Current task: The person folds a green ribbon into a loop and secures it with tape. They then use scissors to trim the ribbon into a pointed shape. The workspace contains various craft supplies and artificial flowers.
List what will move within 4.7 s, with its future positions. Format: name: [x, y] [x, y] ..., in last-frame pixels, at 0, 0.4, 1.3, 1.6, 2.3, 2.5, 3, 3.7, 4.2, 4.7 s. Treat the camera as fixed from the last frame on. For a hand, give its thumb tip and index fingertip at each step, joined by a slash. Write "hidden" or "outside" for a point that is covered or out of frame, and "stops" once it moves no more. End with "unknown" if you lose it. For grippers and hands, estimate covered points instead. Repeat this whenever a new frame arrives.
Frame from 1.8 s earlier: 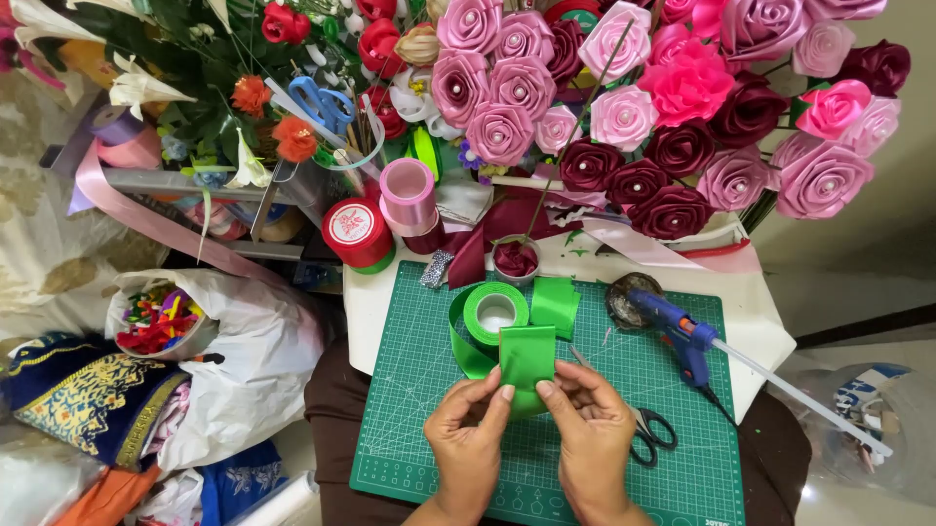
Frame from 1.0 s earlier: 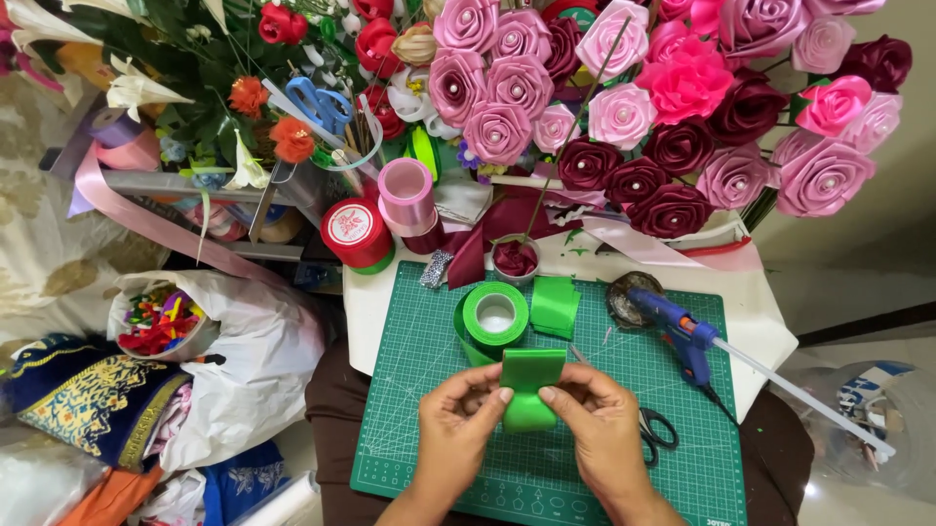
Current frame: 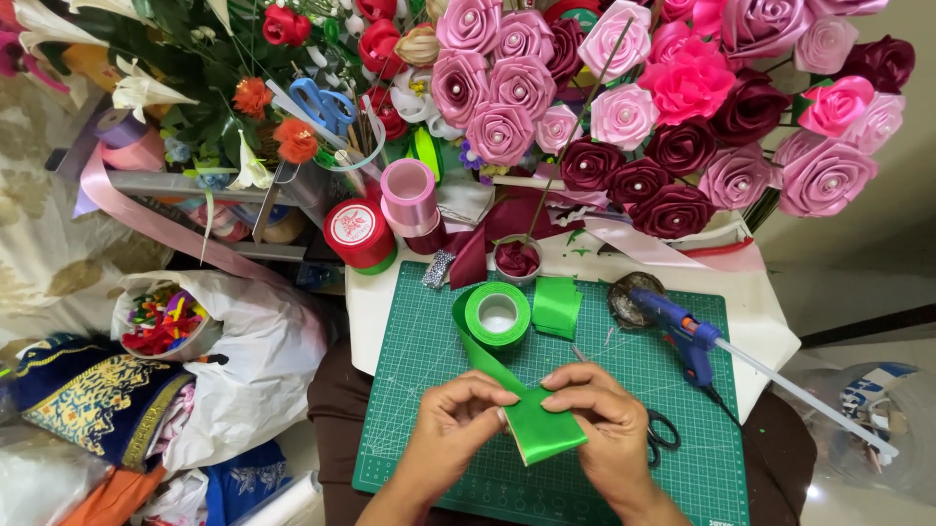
green ribbon folded around a card: [543, 427] [536, 425] [506, 395] [509, 393] [509, 431] [510, 429] [508, 421] stops
left hand: [509, 410]/[517, 403] [519, 415]/[526, 394] [493, 395]/[492, 395] [495, 396]/[495, 391] [492, 486]/[532, 397] [495, 480]/[531, 398] [494, 469]/[526, 384] [506, 453]/[518, 365] [499, 453]/[511, 373] [492, 410]/[524, 377]
right hand: [550, 407]/[547, 407] [551, 407]/[545, 411] [518, 430]/[523, 390] [523, 418]/[523, 398] [523, 443]/[522, 428] [523, 439]/[536, 431] [525, 427]/[542, 442] [528, 414]/[547, 433] [531, 423]/[527, 433] [525, 415]/[535, 430]

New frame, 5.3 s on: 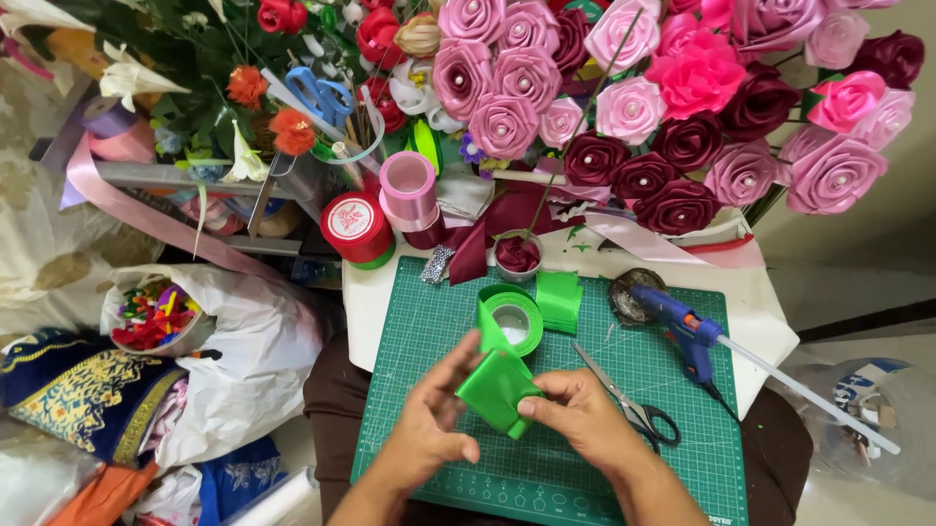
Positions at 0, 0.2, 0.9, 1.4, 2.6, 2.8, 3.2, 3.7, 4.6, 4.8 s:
green ribbon folded around a card: [499, 392] [489, 410] [474, 487] [512, 445] [525, 407] [525, 397] [516, 374] [526, 385] [510, 419] [510, 431]
left hand: [480, 457]/[480, 337] [468, 459]/[514, 375] outside/[477, 448] [491, 484]/[524, 410] [489, 376]/[519, 352] [507, 413]/[519, 334] [512, 387]/[495, 395] [508, 393]/[510, 382] [493, 466]/[539, 372] [500, 483]/[540, 395]
right hand: [518, 406]/[517, 417] [513, 419]/[507, 424] [479, 482]/[467, 480] [517, 458]/[517, 468] [523, 398]/[549, 421] [533, 390]/[542, 409] [529, 383]/[548, 411] [544, 388]/[528, 400] [533, 423]/[518, 431] [534, 430]/[527, 446]

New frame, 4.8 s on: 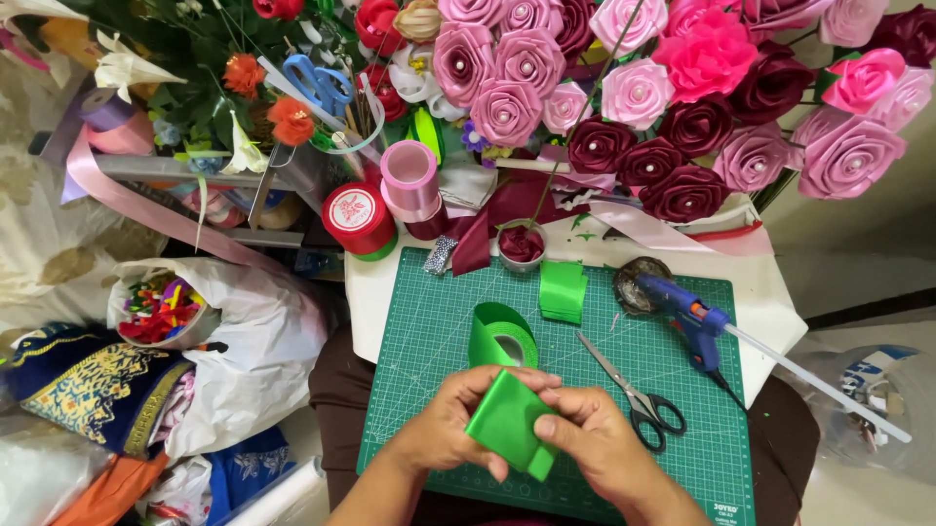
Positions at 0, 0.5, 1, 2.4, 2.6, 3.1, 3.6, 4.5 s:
left hand: [500, 475]/[540, 387] [496, 452]/[520, 356] [497, 456]/[531, 377] [503, 460]/[535, 374] [502, 453]/[519, 367] [495, 434]/[532, 382] [470, 405]/[521, 371] [500, 470]/[529, 387]
right hand: [535, 421]/[529, 437] [533, 424]/[537, 440] [531, 419]/[529, 434] [524, 423]/[531, 443] [526, 437]/[526, 444] [531, 435]/[518, 438] [527, 420]/[527, 431] [525, 442]/[518, 447]

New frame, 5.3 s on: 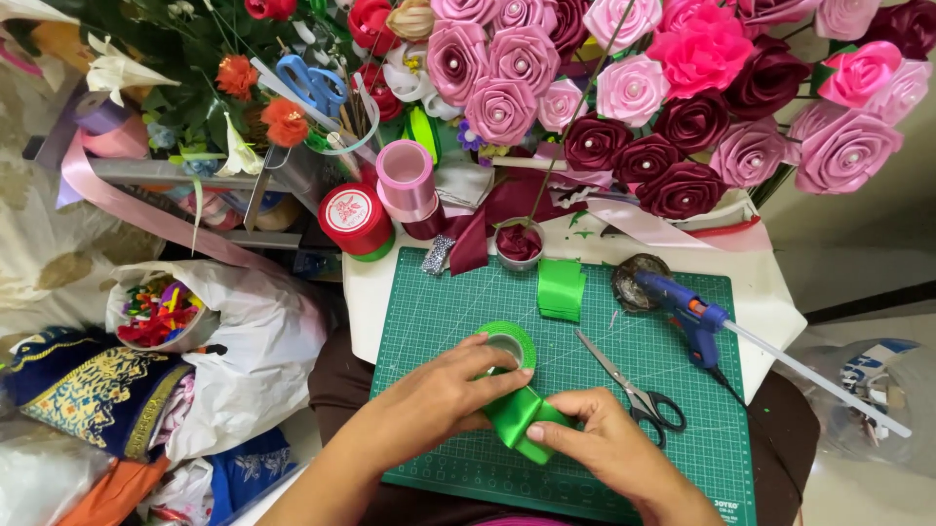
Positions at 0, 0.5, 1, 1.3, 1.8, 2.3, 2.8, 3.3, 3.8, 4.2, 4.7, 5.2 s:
green ribbon folded around a card: [519, 419] [522, 417] [521, 409] [515, 412] [517, 433] [521, 434] [518, 411] [518, 388] [542, 389] [536, 379] [528, 379] [523, 399]
left hand: [498, 425]/[532, 374] [484, 403]/[522, 372] [500, 471]/[528, 356] [507, 464]/[540, 371] [495, 466]/[537, 389] [494, 436]/[541, 390] [504, 448]/[528, 355] [519, 407]/[506, 422] [532, 410]/[533, 357] [530, 390]/[532, 375] [521, 385]/[535, 356] [513, 392]/[503, 302]
right hand: [524, 427]/[517, 441] [524, 411]/[528, 442] [549, 414]/[545, 441] [538, 418]/[533, 442] [523, 433]/[509, 446] [531, 423]/[520, 438] [534, 416]/[526, 435] [534, 406]/[525, 394] [553, 384]/[548, 370] [550, 373]/[549, 357] [536, 411]/[524, 402] [564, 382]/[544, 357]

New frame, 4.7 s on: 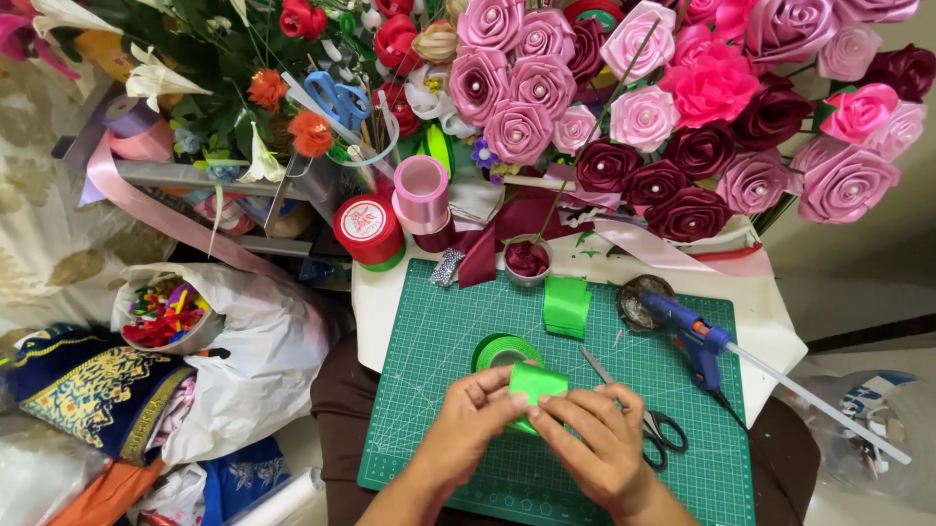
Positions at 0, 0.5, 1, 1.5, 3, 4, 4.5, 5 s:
green ribbon folded around a card: [537, 392] [531, 412] [520, 457] [529, 431] [532, 477] [562, 442] stops
left hand: [530, 398]/[543, 370] [522, 404]/[513, 315] [527, 447]/[583, 346] [524, 462]/[528, 412] [523, 448]/[527, 438] [549, 470]/[548, 445] [546, 469]/[545, 425] [550, 475]/[551, 429]
right hand: [545, 423]/[533, 414] [573, 396]/[554, 371] [544, 461]/[542, 452] [553, 427]/[558, 423] [533, 448]/[532, 433] [583, 429]/[579, 416] [577, 430]/[571, 415] [574, 433]/[570, 420]

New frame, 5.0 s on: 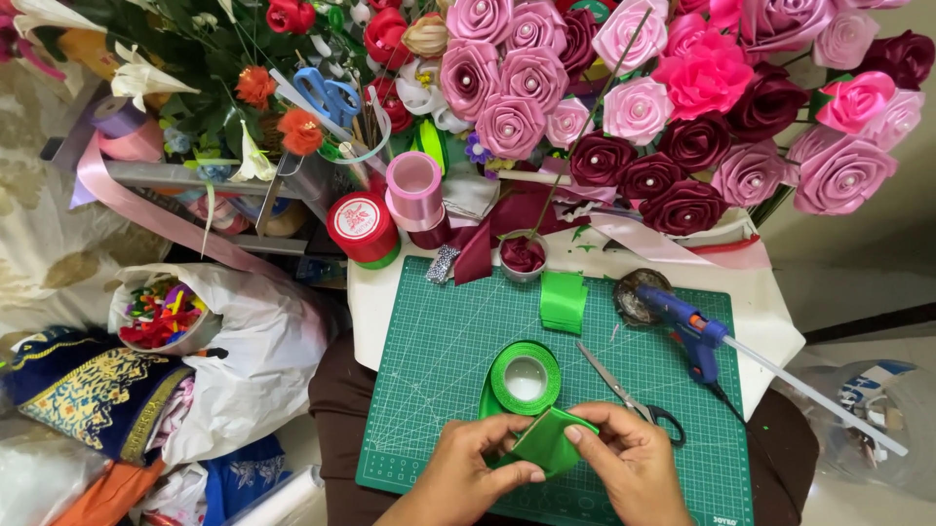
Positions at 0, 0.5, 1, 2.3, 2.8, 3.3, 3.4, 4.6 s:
green ribbon folded around a card: [551, 441] [542, 458] [550, 471] [522, 454] [532, 442] [520, 458] [522, 463] [506, 507]
green ribbon roll: [525, 378] [525, 378] [525, 378] [474, 327] stops
left hand: [547, 473]/[547, 426] [523, 466]/[537, 402] [537, 460]/[540, 438] [525, 466]/[507, 464] [542, 460]/[525, 453] [478, 468]/[573, 451] [486, 467]/[556, 445] [481, 426]/[534, 434]
right hand: [571, 430]/[566, 416] [555, 436]/[554, 422] [536, 448]/[526, 443] [513, 334]/[513, 324] [538, 443]/[534, 435] [549, 478]/[537, 458] [550, 502]/[541, 467] outside

